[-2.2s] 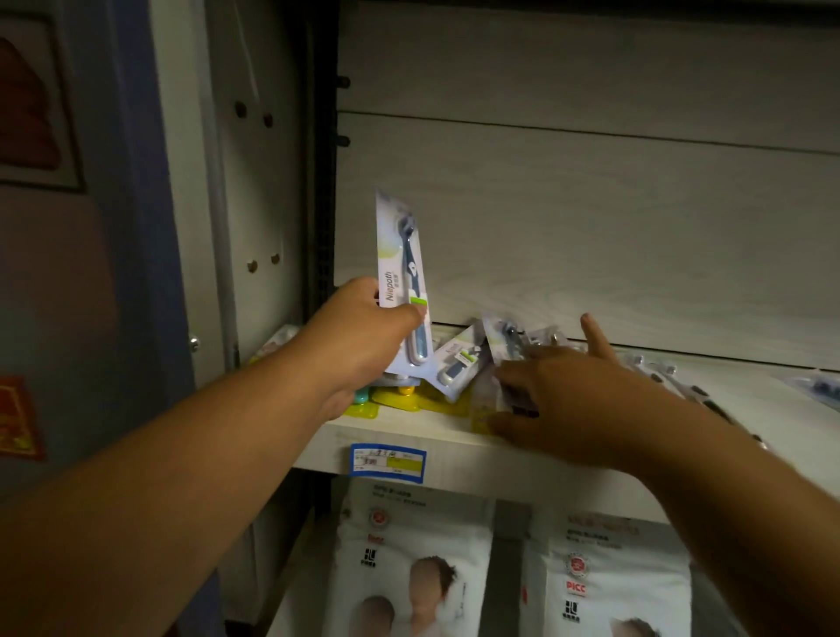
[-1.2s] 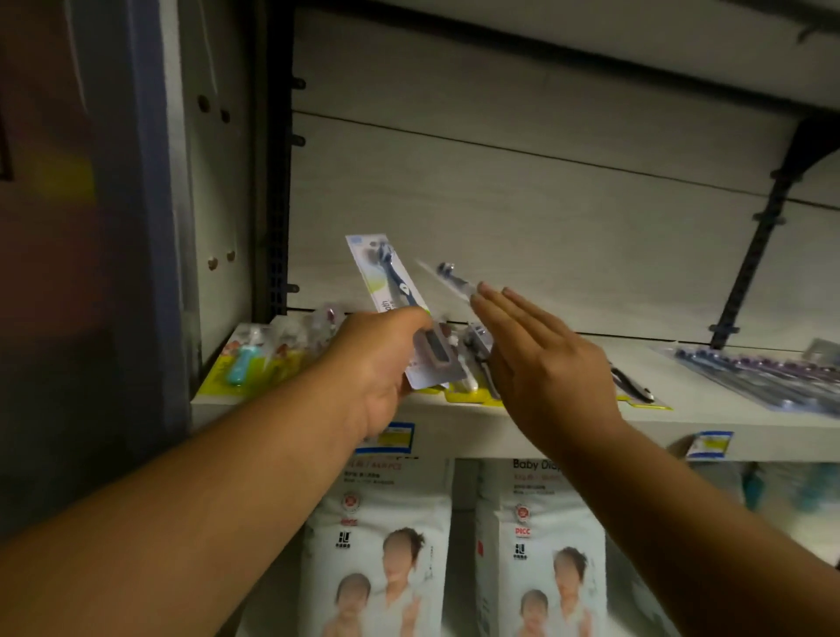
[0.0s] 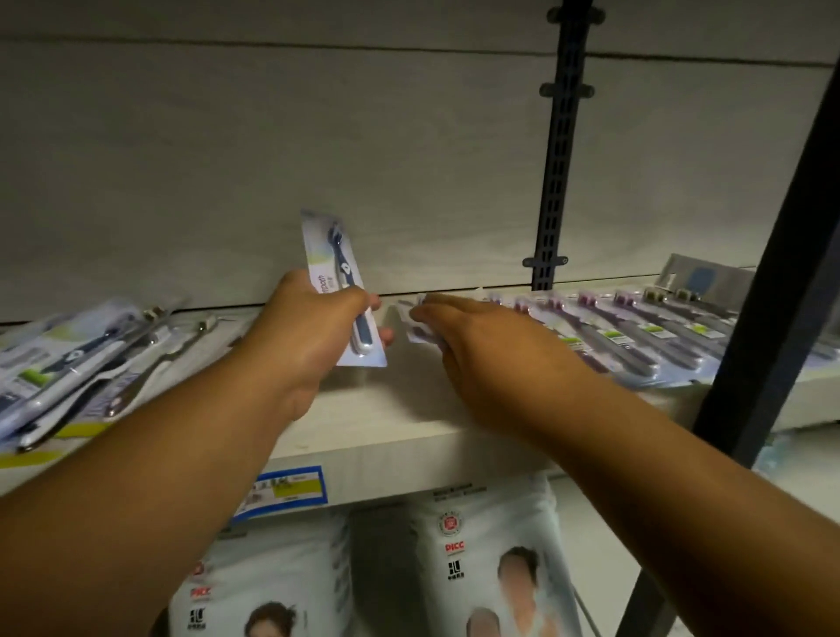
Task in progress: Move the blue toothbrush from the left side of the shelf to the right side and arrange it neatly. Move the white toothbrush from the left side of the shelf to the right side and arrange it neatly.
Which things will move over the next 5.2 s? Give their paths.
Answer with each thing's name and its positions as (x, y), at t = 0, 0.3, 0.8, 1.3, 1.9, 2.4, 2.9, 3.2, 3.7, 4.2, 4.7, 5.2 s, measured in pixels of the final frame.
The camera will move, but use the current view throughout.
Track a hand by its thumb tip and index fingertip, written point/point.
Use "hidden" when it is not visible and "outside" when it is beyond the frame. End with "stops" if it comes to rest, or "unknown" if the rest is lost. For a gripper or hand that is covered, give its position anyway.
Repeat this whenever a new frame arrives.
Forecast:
blue toothbrush in lavender pack: (344, 289) (364, 326) (375, 346) (373, 348) (399, 361) (403, 356) (443, 349) (475, 342) (470, 356) hidden hidden hidden
blue toothbrush in lavender pack: (420, 323) (428, 347) (422, 347) (430, 346) (450, 348) (452, 347) (483, 334) (506, 321) hidden hidden hidden hidden
left hand: (374, 294)/(365, 278) (389, 319)/(377, 271) (392, 345)/(388, 313) (388, 358)/(385, 345) (407, 379)/(413, 354) (397, 369)/(405, 330) (439, 365)/(444, 321) (469, 355)/(470, 315) (428, 283)/(409, 255) outside outside outside
right hand: (448, 344)/(402, 307) (397, 384)/(402, 354) (411, 382)/(411, 336) (419, 381)/(415, 337) (446, 365)/(432, 338) (455, 359)/(436, 330) (481, 343)/(468, 331) (515, 332)/(496, 335) (420, 302)/(413, 261) outside outside outside/(3, 336)

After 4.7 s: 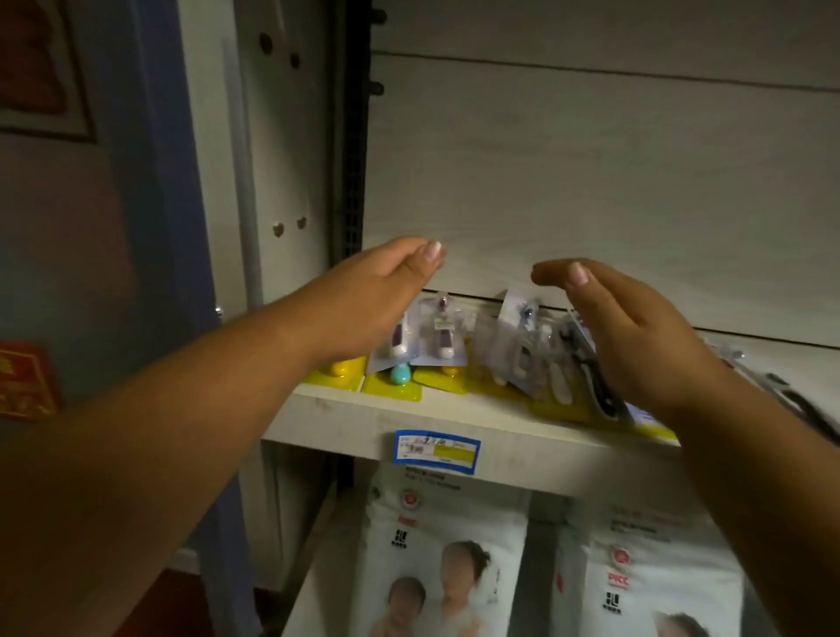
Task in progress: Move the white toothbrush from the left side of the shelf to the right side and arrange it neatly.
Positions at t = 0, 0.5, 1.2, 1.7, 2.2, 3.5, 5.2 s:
blue toothbrush in lavender pack: (520, 341) (532, 318) (513, 254) (526, 248) (513, 237) outside outside
blue toothbrush in lavender pack: (584, 344) (584, 344) (614, 339) (607, 329) (571, 260) outside hidden
left hand: (434, 243)/(449, 251) (558, 345)/(517, 319) (507, 258)/(514, 273) (531, 262)/(529, 255) (563, 256)/(542, 252) outside outside
right hand: (580, 258)/(534, 262) (633, 307)/(622, 323) (593, 362)/(596, 317) (609, 339)/(605, 295) (543, 357)/(568, 247) outside unknown

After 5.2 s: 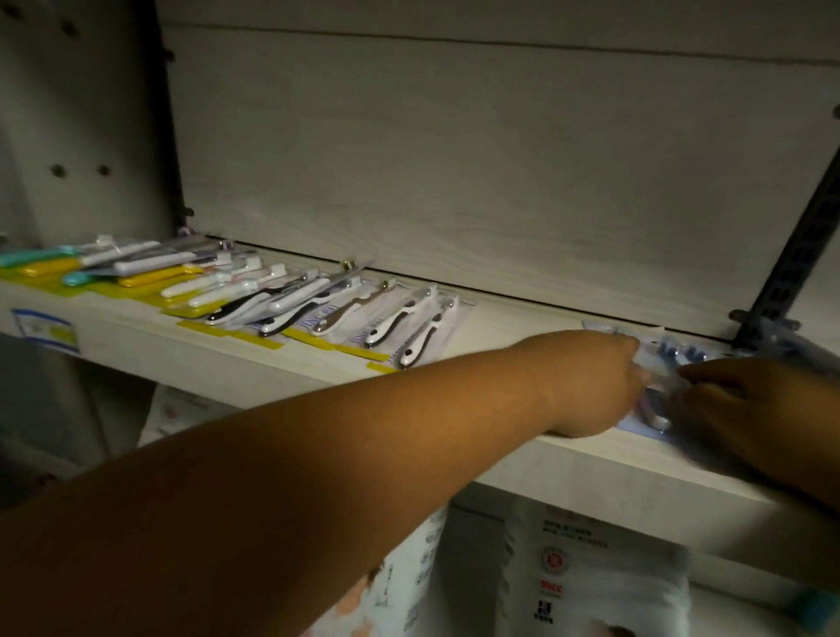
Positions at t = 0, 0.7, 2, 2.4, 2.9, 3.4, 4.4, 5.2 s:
brown toothbrush in lavender pack: (308, 292) (308, 292) (307, 291) (312, 247) (360, 187) (493, 200) (458, 204) (455, 203)
left hand: (635, 361)/(627, 352) (142, 155)/(186, 165) (256, 319)/(292, 281) (247, 235)/(272, 215) (244, 197)/(260, 186) (341, 344)/(374, 300) (338, 304)/(313, 323) (337, 306)/(323, 314)

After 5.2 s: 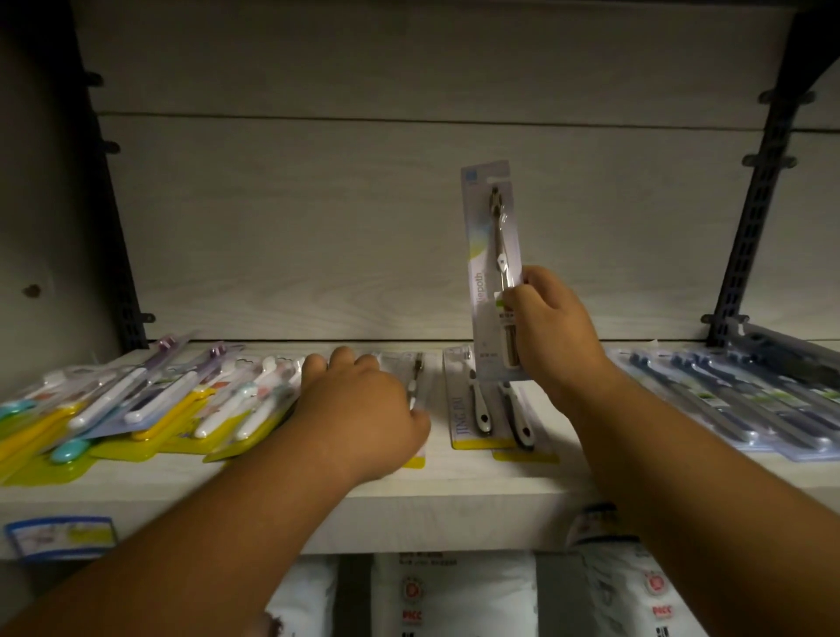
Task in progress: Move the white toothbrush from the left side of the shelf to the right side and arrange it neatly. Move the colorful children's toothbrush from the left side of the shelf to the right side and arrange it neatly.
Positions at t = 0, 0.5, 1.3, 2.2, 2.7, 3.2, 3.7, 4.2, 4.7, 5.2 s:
brown toothbrush in lavender pack: (495, 271) (504, 266) (772, 321) (659, 362) (647, 392) (649, 388) (668, 392) (702, 389) hidden hidden
brown toothbrush in yellow-edged pack: (413, 398) (424, 330) (547, 291) (609, 349) (617, 392) (608, 391) (627, 394) (668, 401) (679, 402) (679, 402)
left hand: (423, 399)/(390, 408) (417, 326)/(398, 369) (535, 275)/(541, 305) (615, 342)/(618, 344) (630, 372)/(624, 399) (623, 394)/(608, 385) (632, 417)/(628, 372) (701, 426)/(682, 395) (608, 343)/(597, 313) (23, 326)/(111, 318)
right hand: (513, 287)/(496, 287) (525, 286)/(514, 296) (795, 324)/(800, 303) (661, 389)/(644, 353) (655, 403)/(636, 362) (662, 408)/(641, 375) (673, 401)/(653, 393) (703, 413)/(671, 397) (723, 360)/(676, 350) (456, 323)/(388, 314)

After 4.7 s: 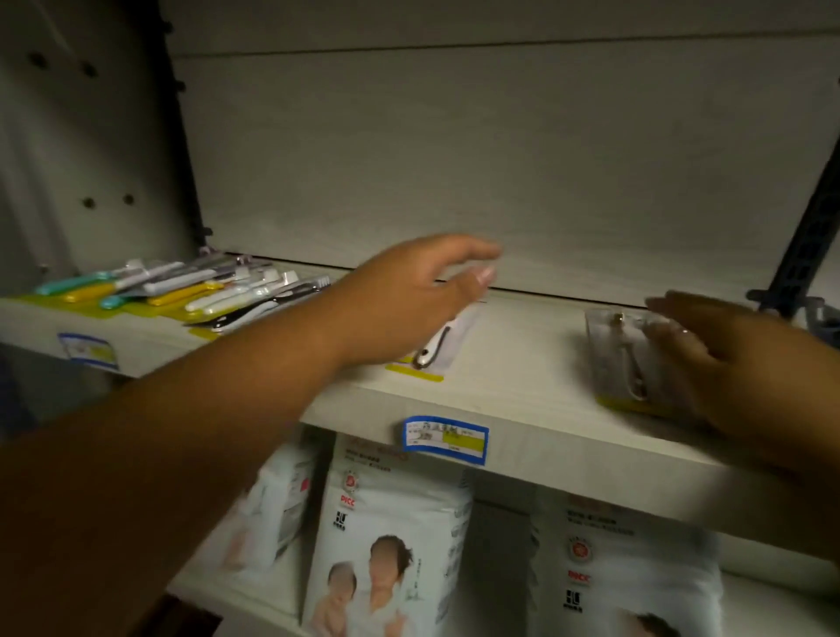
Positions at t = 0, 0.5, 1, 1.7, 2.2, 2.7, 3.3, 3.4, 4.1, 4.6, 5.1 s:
purple toothbrush in lavender pack: (177, 272) (177, 272) (177, 272) hidden hidden (190, 207) (444, 129) (515, 126) (487, 155) (515, 223) (534, 269)
purple toothbrush in lavender pack: (190, 280) (190, 280) (190, 280) (190, 280) (172, 246) (148, 205) (408, 134) (484, 133) (573, 291) (576, 346) (574, 366)
left hand: (486, 268)/(505, 244) (51, 198)/(113, 203) (63, 227)/(117, 231) unknown
right hand: (653, 315)/(630, 306) (242, 201)/(272, 213) (185, 188)/(229, 209) unknown

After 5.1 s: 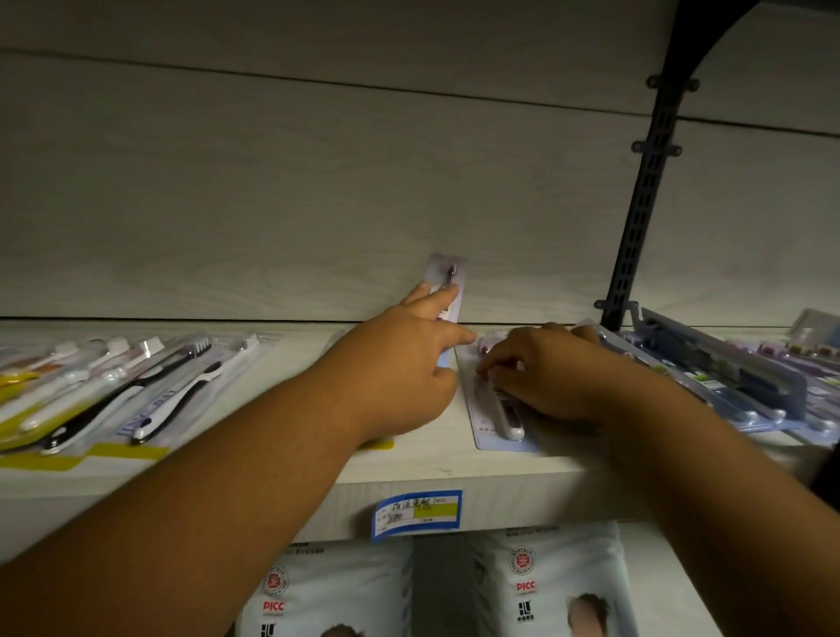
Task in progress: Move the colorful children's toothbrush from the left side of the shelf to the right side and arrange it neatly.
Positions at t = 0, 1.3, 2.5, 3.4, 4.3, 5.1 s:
purple toothbrush in lavender pack: (442, 305) (471, 388) hidden hidden hidden hidden
purple toothbrush in lavender pack: (499, 394) (522, 391) hidden hidden hidden hidden
black-and-white toothbrush pack: hidden hidden (286, 387) (242, 392) hidden hidden
black-and-white toothbrush pack: hidden hidden (370, 390) (313, 402) hidden hidden
left hand: (452, 361)/(485, 319) (476, 375)/(476, 311) (298, 429)/(308, 395) (195, 416)/(202, 365) outside outside
right hand: (491, 361)/(473, 368) (501, 345)/(485, 344) (332, 367)/(342, 360) (279, 345)/(293, 358) outside outside

